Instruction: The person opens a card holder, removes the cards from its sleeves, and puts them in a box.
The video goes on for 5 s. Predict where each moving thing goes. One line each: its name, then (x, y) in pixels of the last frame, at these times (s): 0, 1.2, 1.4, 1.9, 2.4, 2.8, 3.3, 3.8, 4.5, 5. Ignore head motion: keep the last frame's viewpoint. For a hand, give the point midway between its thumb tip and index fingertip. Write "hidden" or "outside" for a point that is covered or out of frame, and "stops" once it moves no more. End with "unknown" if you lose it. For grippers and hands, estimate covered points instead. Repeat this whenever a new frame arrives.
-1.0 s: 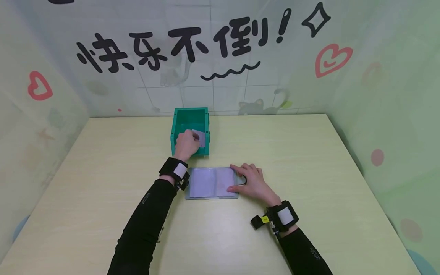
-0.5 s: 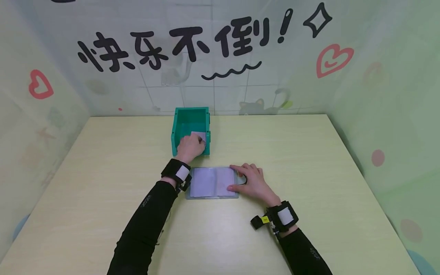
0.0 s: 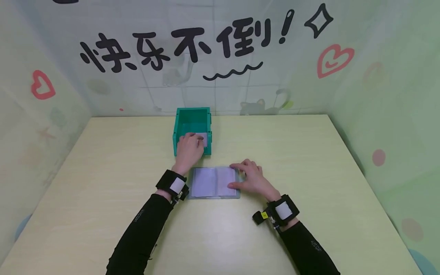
pink patterned card: hidden hidden (225, 184) (225, 184) (225, 184) (224, 183) (224, 182) (223, 182) (211, 183) (205, 181)
left hand: (200, 143) (207, 174) (206, 172) (197, 172) (203, 172) (214, 174) (213, 177) (211, 178) (202, 177) (196, 175)
right hand: (227, 175) (222, 173) (216, 174) (210, 180) (224, 178) stops

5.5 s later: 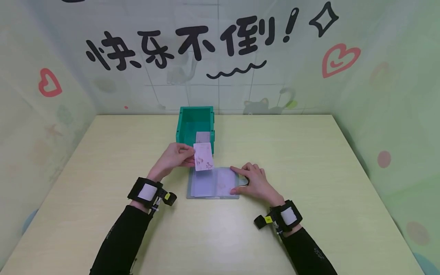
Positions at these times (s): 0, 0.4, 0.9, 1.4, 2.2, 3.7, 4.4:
pink patterned card: (203, 157) (199, 135) (203, 137) stops
left hand: (194, 152) (189, 131) (200, 137) (201, 145) (212, 172) (205, 170) (207, 169)
right hand: (228, 178) (228, 178) (227, 178) (228, 177) (227, 176) (217, 182) (228, 176)

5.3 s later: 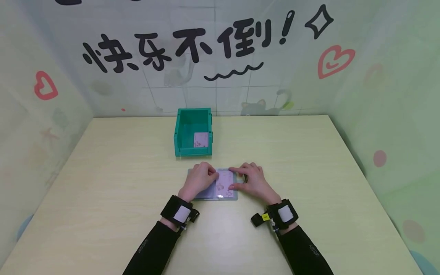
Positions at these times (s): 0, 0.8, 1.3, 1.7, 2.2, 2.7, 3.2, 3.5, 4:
pink patterned card: (224, 184) (224, 183) (224, 183) (216, 182) (205, 178) (201, 168) (198, 142) (197, 135) (200, 139)
left hand: (215, 173) (215, 173) (214, 173) (207, 170) (201, 171) (196, 161) (190, 139) (191, 133) (195, 137)

